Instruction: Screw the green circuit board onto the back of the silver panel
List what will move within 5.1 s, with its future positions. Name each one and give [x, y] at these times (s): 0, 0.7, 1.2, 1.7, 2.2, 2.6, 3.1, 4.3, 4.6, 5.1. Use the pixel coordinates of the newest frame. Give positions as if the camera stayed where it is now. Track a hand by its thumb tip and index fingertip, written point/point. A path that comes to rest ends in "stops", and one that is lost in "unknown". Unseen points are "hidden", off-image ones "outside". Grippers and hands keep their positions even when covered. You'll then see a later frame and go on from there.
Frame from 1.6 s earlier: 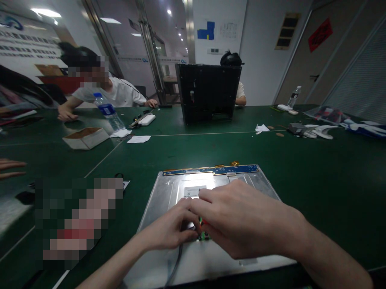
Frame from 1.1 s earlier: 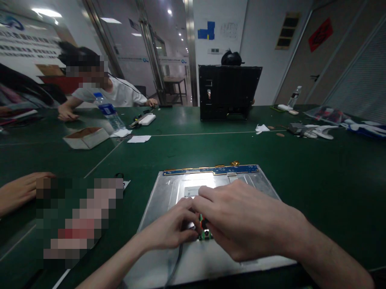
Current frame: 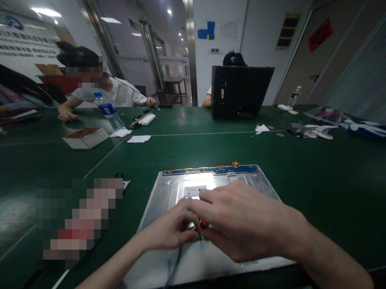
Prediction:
red and black screwdriver: [204, 224] [204, 223] [206, 221] [205, 219] [206, 219] [205, 222] [206, 223] [206, 220] [206, 219] [203, 216]
left hand: [199, 238]/[203, 232] [199, 237]/[202, 233] [200, 237]/[203, 235] [198, 239]/[201, 237] [197, 238]/[199, 243] [198, 239]/[200, 238] [197, 239]/[201, 237] [197, 238]/[201, 238] [195, 239]/[195, 240] [198, 238]/[198, 243]
right hand: [206, 234]/[198, 221] [210, 236]/[201, 223] [210, 234]/[205, 223] [209, 229]/[205, 220] [206, 226]/[206, 221] [211, 227]/[206, 221] [215, 233]/[203, 223] [214, 231]/[210, 225] [203, 222]/[203, 218] [205, 222]/[203, 214]

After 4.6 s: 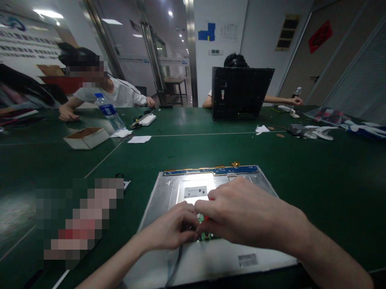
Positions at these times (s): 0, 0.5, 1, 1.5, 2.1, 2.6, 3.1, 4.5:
red and black screwdriver: [206, 218] [204, 215] [205, 221] [205, 219] [205, 223] [203, 222] [201, 225] [201, 225]
right hand: [204, 222]/[203, 218] [206, 221]/[203, 214] [206, 235]/[206, 221] [203, 231]/[205, 219] [206, 231]/[203, 222] [204, 231]/[204, 220] [202, 231]/[201, 223] [210, 232]/[199, 222]

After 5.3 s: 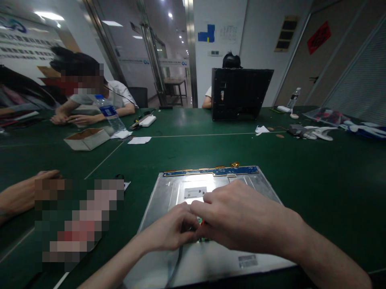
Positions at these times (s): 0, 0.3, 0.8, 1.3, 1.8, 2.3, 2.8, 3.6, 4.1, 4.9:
red and black screwdriver: [202, 225] [203, 225] [204, 226] [201, 227] [202, 227] [199, 229] [201, 229] [199, 230] [200, 231] [200, 233]
right hand: [201, 227]/[200, 219] [211, 232]/[203, 225] [207, 237]/[202, 225] [200, 232]/[200, 224] [201, 230]/[199, 222] [205, 235]/[197, 225] [209, 240]/[197, 226] [204, 236]/[195, 226] [206, 239]/[197, 227] [200, 238]/[196, 227]

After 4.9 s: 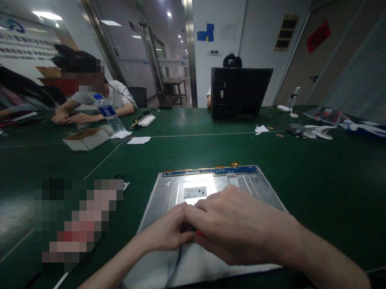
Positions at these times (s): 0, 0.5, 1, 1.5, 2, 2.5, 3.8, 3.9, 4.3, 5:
left hand: [195, 235]/[199, 236] [197, 235]/[199, 235] [199, 237]/[194, 243] [199, 237]/[195, 245] [201, 236]/[192, 247] [196, 236]/[193, 243] [195, 235]/[195, 238] [196, 235]/[197, 238] [195, 237]/[195, 240] [194, 237]/[194, 246]
right hand: [199, 239]/[195, 228] [198, 238]/[195, 229] [196, 231]/[197, 222] [196, 235]/[197, 224] [198, 231]/[196, 223] [199, 229]/[198, 223] [200, 240]/[191, 227] [200, 252]/[190, 229] [200, 241]/[193, 226] [198, 251]/[192, 226]

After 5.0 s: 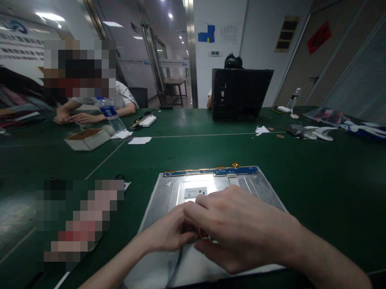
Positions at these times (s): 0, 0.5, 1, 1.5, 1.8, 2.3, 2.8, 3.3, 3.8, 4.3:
left hand: [194, 238]/[195, 246] [195, 237]/[196, 242] [194, 238]/[197, 242] [194, 237]/[197, 241] [197, 238]/[193, 244] [196, 237]/[194, 243] [195, 238]/[194, 244] [196, 236]/[199, 238] [197, 237]/[192, 243] [197, 237]/[196, 244]
right hand: [199, 251]/[192, 226] [199, 247]/[194, 227] [199, 251]/[193, 228] [195, 255]/[192, 229] [200, 237]/[197, 226] [200, 235]/[197, 227] [200, 236]/[197, 227] [201, 235]/[195, 225] [199, 235]/[197, 225] [194, 241]/[196, 224]

